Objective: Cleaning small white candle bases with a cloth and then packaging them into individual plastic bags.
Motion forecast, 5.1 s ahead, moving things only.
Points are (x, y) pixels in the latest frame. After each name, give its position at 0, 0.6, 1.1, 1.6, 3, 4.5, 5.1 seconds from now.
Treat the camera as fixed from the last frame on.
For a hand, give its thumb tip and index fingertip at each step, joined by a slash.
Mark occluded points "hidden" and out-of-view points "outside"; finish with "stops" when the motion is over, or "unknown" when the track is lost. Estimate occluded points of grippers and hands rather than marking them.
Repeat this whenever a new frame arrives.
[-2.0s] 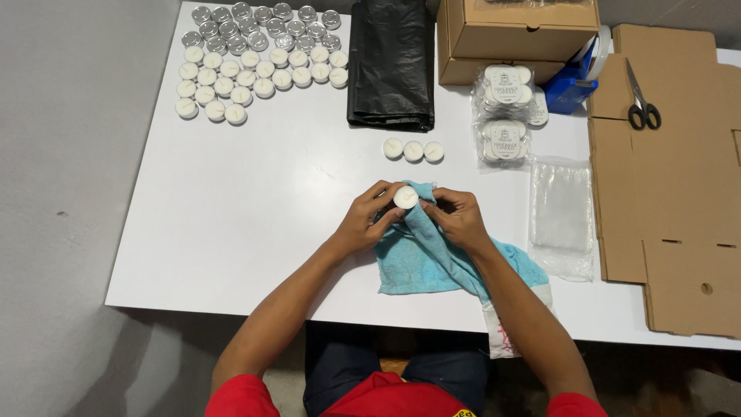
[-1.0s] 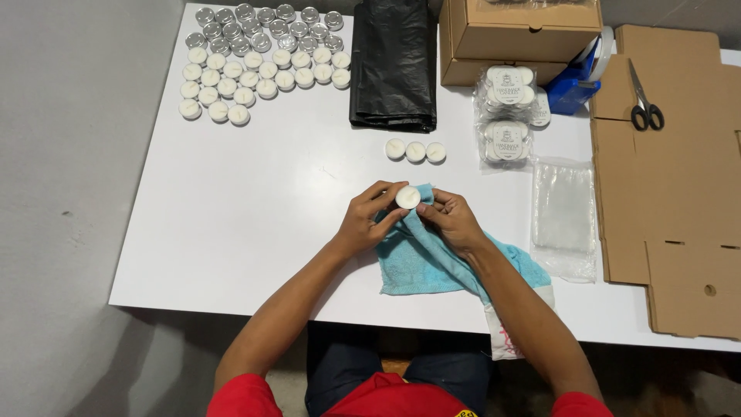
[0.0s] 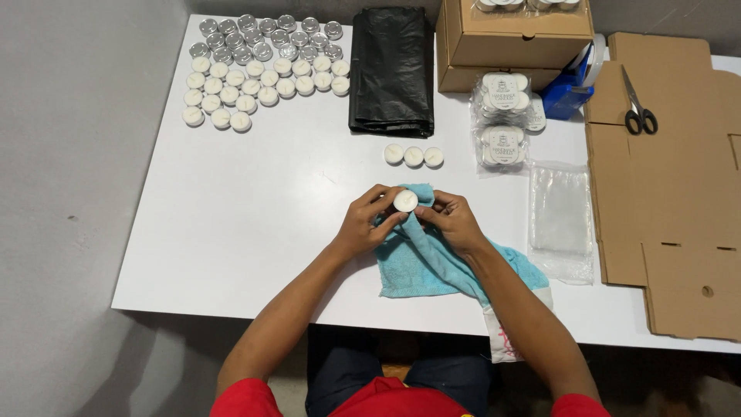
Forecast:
blue and white cloth: (452, 264) (450, 263) (454, 268) (452, 265) outside (679, 248) (679, 248)
white tealight candle: (405, 202) (371, 170) (373, 161) stops
left hand: (406, 213)/(407, 185) (376, 181)/(363, 161) (378, 172)/(365, 157) (359, 169)/(352, 155) (353, 174)/(354, 165) (497, 247)/(504, 233) (534, 243)/(551, 223)
right hand: (414, 209)/(413, 200) (411, 204)/(413, 204) (409, 215)/(408, 216) (443, 203)/(431, 202) outside (589, 269)/(570, 268) (574, 260)/(570, 253)

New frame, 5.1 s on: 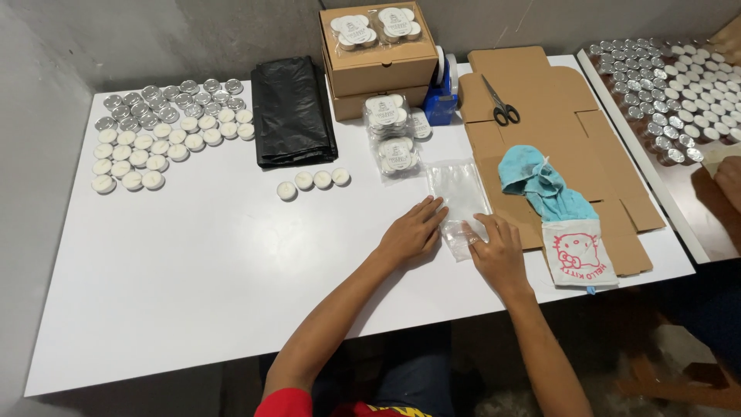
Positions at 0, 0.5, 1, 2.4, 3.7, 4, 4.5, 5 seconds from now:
white tealight candle: (340, 176) (340, 176) (340, 176) (340, 176) (344, 180) (336, 192) (328, 205) (314, 217)
clear plastic bag: (461, 208) (463, 209) (470, 219) (308, 233) (301, 218) (303, 219) (301, 221) (312, 226)
left hand: (437, 230)/(447, 210) (437, 231)/(446, 211) (437, 231)/(446, 211) (278, 221)/(297, 203) (282, 211)/(291, 205) (281, 210)/(290, 203) (273, 212)/(286, 201) (295, 228)/(303, 213)
right hand: (472, 237)/(467, 232) (476, 247)/(475, 245) (511, 274)/(506, 270) (329, 212)/(325, 201) (336, 190)/(345, 177) (329, 205)/(335, 184) (327, 220)/(323, 194) (320, 227)/(314, 203)

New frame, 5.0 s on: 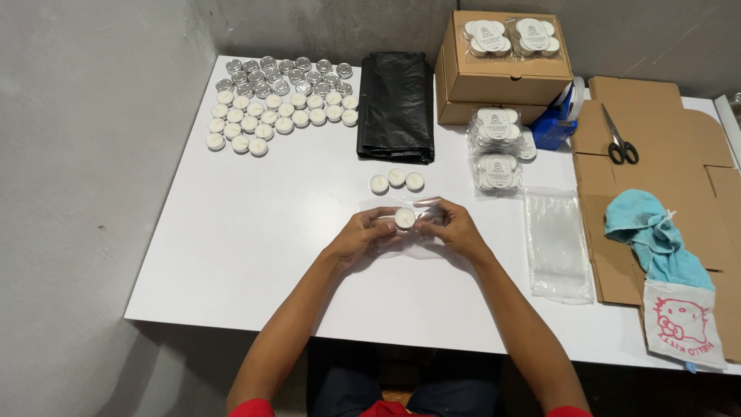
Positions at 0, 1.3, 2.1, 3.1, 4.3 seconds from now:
white tealight candle: (415, 181) (415, 181) (415, 181) (427, 198) (399, 226)
white tealight candle: (405, 218) (384, 216) (370, 200) (367, 201) (381, 206)
left hand: (392, 227)/(399, 212) (401, 231)/(406, 214) (373, 200)/(387, 194) (372, 204)/(382, 195) (380, 211)/(392, 198)
right hand: (415, 231)/(413, 205) (425, 228)/(401, 220) (421, 200)/(430, 179) (425, 211)/(427, 188) (421, 220)/(413, 220)

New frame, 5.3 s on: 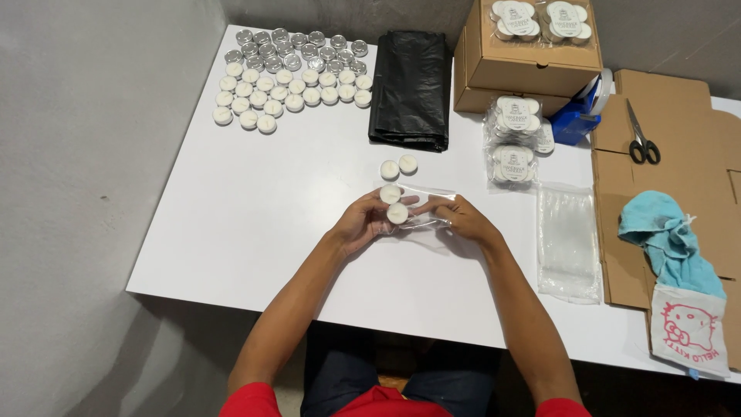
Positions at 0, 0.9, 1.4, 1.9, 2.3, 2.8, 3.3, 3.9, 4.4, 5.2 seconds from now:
white tealight candle: (389, 169) (389, 169) (389, 169) (389, 169) (389, 169) (389, 169) (389, 169) (389, 169) (401, 167) (423, 163)
white tealight candle: (408, 163) (408, 163) (408, 163) (408, 163) (443, 172) (422, 197) (411, 195) (406, 189) (387, 175) (370, 169)
white tealight candle: (397, 213) (393, 216) (375, 200) (370, 198) (374, 203) (386, 215) (384, 211) (387, 213) (371, 202) (356, 196)
white tealight candle: (390, 193) (390, 194) (366, 180) (364, 177) (370, 181) (384, 194) (383, 191) (385, 191) (366, 181) (350, 176)
clear plastic bag: (417, 210) (416, 206) (395, 189) (394, 188) (402, 194) (411, 208) (407, 206) (407, 208) (395, 196) (382, 186)
left hand: (388, 204)/(406, 189) (393, 214)/(404, 189) (375, 192)/(378, 171) (368, 184)/(372, 171) (371, 186)/(379, 174) (389, 203)/(395, 188) (387, 200)/(394, 186) (391, 201)/(396, 188) (367, 180)/(381, 171) (344, 169)/(363, 163)
right hand: (437, 215)/(415, 212) (445, 199)/(419, 198) (456, 176)/(447, 180) (406, 177)/(418, 166) (442, 185)/(446, 162) (429, 210)/(422, 183) (425, 202)/(425, 195) (434, 201)/(421, 199) (452, 171)/(443, 173) (419, 175)/(425, 154)

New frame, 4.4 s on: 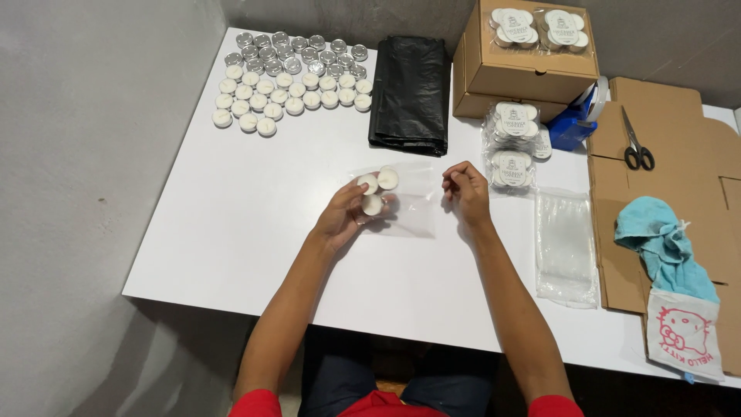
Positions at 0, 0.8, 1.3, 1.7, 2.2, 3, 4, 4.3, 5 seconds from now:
white tealight candle: (401, 171) (422, 167) (421, 187) (415, 196) (405, 199) (395, 202) (425, 203) (430, 205) (438, 201)
white tealight candle: (388, 178) (370, 173) (388, 187) (387, 184) (390, 185) (388, 181) (405, 202) (409, 203) (419, 199)
white tealight candle: (372, 205) (358, 199) (371, 211) (370, 209) (375, 209) (375, 209) (422, 220) (426, 221) (434, 218)
white tealight candle: (367, 184) (351, 179) (368, 190) (368, 189) (371, 190) (370, 188) (403, 220) (407, 219) (415, 216)
clear plastic bag: (396, 199) (382, 190) (397, 204) (395, 202) (397, 199) (398, 196) (415, 200) (417, 200) (427, 196)
left hand: (368, 183)/(381, 175) (344, 172)/(363, 166) (363, 185)/(381, 179) (365, 184)/(381, 181) (367, 186)/(381, 181) (367, 184)/(379, 181) (399, 200)/(401, 185) (400, 202)/(402, 184) (418, 194)/(427, 177)
right hand: (452, 175)/(443, 177) (419, 179)/(425, 158) (422, 204)/(414, 179) (429, 198)/(415, 182) (434, 191)/(422, 193) (443, 172)/(412, 187) (433, 190)/(432, 180) (435, 190)/(430, 186) (444, 188)/(440, 185)

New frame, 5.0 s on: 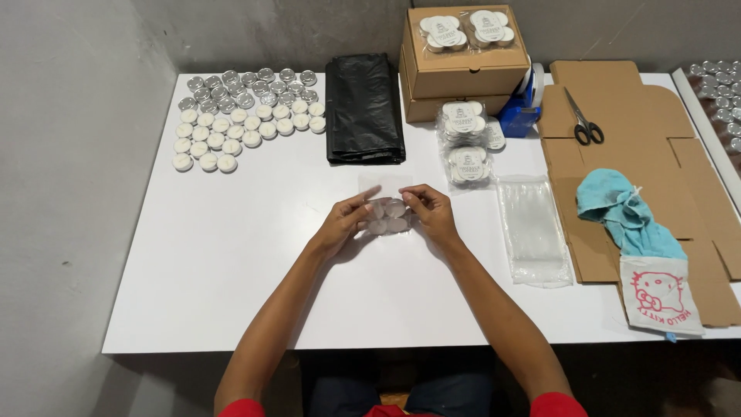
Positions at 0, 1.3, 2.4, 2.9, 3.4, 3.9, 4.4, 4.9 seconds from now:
white printed paper label: (493, 134) (493, 134) (486, 125) (381, 172) (376, 207) (377, 220) stops
left hand: (374, 205)/(383, 186) (373, 208)/(385, 188) (369, 210)/(383, 189) (369, 219)/(382, 188) stops
right hand: (401, 195)/(398, 192) (503, 147)/(510, 143) (486, 133)/(493, 106) (391, 166)/(376, 149) (384, 190)/(373, 189) (389, 204)/(380, 201) (389, 204)/(383, 202) (418, 193)/(404, 187)

